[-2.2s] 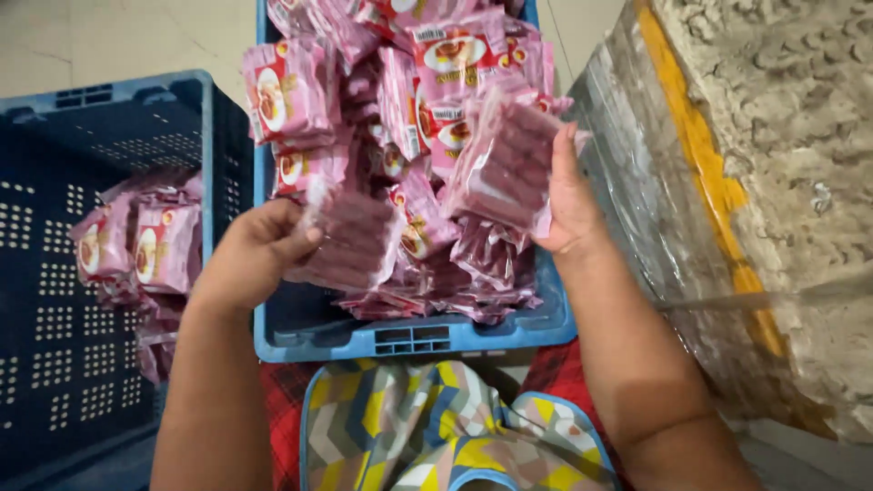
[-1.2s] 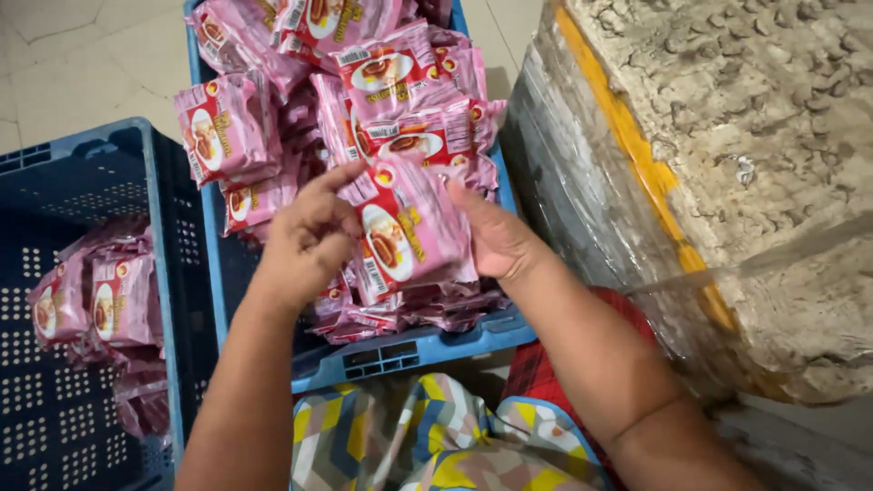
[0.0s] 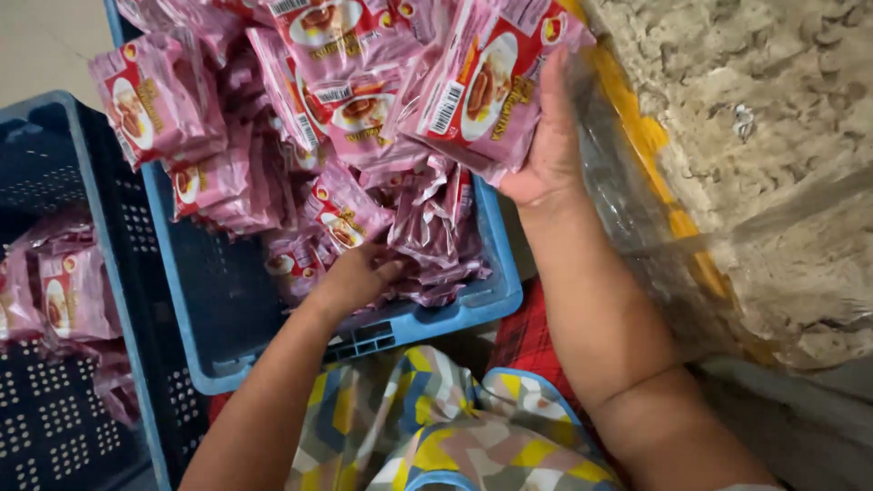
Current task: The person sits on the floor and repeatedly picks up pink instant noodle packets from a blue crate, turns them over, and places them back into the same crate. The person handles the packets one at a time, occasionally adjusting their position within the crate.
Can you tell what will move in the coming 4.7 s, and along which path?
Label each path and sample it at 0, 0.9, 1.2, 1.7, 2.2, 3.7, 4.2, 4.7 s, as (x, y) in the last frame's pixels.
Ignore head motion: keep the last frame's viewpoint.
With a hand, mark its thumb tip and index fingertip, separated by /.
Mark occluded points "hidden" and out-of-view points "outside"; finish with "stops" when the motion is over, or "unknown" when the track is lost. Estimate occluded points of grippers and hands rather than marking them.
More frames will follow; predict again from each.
stack of pink packets: (484, 89) (448, 106) (402, 156) (429, 124) (507, 65) (445, 130) (389, 181) (352, 213)
pink food packet: (494, 85) (453, 103) (407, 159) hidden hidden hidden hidden hidden
pink food packet: hidden (322, 214) (232, 149) (448, 121) (524, 56) hidden hidden hidden
pink food packet: (344, 211) (344, 211) (344, 211) (344, 211) (371, 198) (470, 132) hidden hidden
pink food packet: hidden hidden hidden hidden hidden (334, 233) (319, 184) (352, 215)
left hand: (398, 263)/(396, 258) (295, 223)/(282, 219) (255, 190)/(217, 173) (300, 176)/(292, 146) (366, 203)/(359, 194) (317, 236)/(314, 239) (285, 185)/(264, 196) (336, 206)/(273, 165)
right hand: (550, 64)/(503, 32) (528, 53)/(432, 47) (487, 70)/(383, 106) (500, 68)/(451, 59) (583, 45)/(541, 8) (493, 100)/(408, 94) (432, 136)/(354, 122) (375, 154)/(331, 166)

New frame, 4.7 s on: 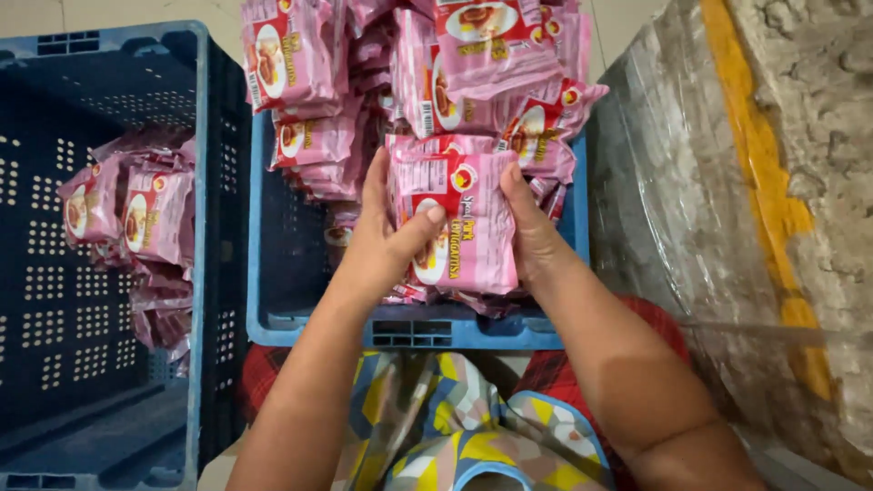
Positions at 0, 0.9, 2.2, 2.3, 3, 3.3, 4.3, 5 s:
stack of pink packets: (453, 215) (504, 184) (508, 177) (504, 180) (475, 211) (484, 200) (329, 265) (337, 266)
pink food packet: (453, 218) (439, 188) (424, 170) (408, 155) (298, 52) (290, 59) stops
pink food packet: hidden hidden hidden hidden hidden hidden (359, 217) (392, 210)
left hand: (447, 207)/(384, 149) (438, 195)/(426, 136) (420, 173)/(408, 122) (402, 158)/(395, 113) (335, 72)/(334, 30) (298, 192)/(295, 172) (260, 249)/(259, 242) (269, 249)/(269, 242)
right hand: (503, 167)/(442, 165) (515, 141)/(485, 112) (517, 193)/(480, 175) (518, 196)/(481, 180) (505, 185)/(465, 187) (518, 167)/(488, 165) (325, 252)/(335, 243) (414, 252)/(411, 236)

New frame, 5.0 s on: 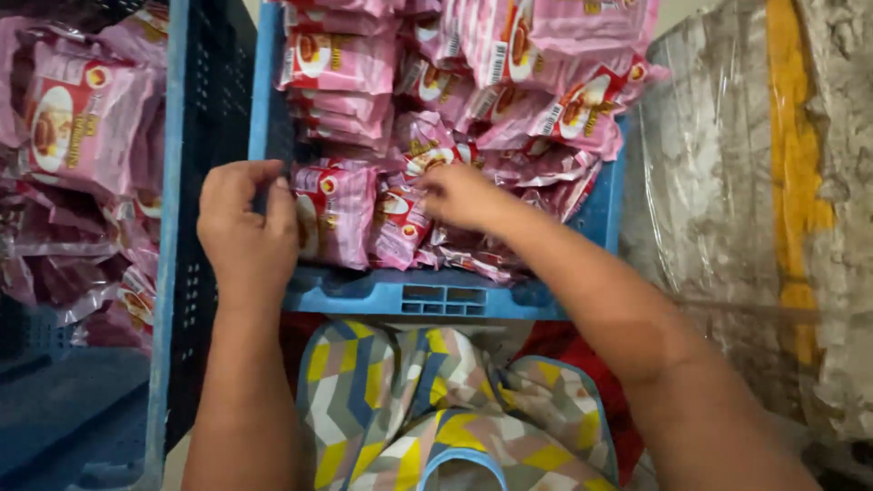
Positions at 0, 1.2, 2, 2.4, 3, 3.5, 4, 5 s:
pink food packet: (430, 153) (573, 199) (710, 124) (757, 124) (754, 131) (764, 146) (684, 114) (724, 136)
pink food packet: hidden hidden hidden hidden (444, 139) (454, 131) (617, 136) (624, 148)
left hand: (275, 179)/(278, 170) (485, 183)/(468, 144) (420, 185)/(441, 140) (399, 163)/(408, 147) (472, 170)/(416, 120) (437, 172)/(433, 124) (518, 154)/(530, 124) (433, 110)/(421, 82)
right hand: (417, 207)/(412, 189) (541, 205)/(515, 159) (722, 115)/(666, 89) (743, 112)/(668, 80) (740, 111)/(657, 76) (725, 110)/(619, 90) (667, 115)/(625, 98) (743, 114)/(622, 90)

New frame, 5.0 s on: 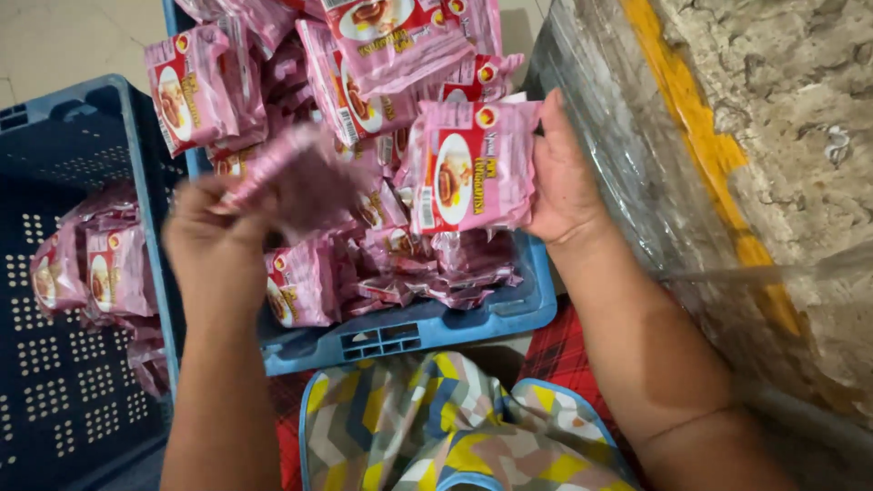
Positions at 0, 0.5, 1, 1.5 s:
pink food packet: (457, 161) (470, 146) (479, 129) (482, 136)
pink food packet: (300, 180) (510, 145) (513, 128) (499, 139)
pink food packet: (396, 248) (396, 248) (403, 245) (339, 177)
left hand: (276, 205)/(254, 191) (371, 193)/(384, 172) (403, 250)/(389, 234) (305, 196)/(293, 152)
right hand: (557, 98)/(465, 109) (548, 98)/(507, 101) (581, 82)/(517, 82) (589, 90)/(498, 76)

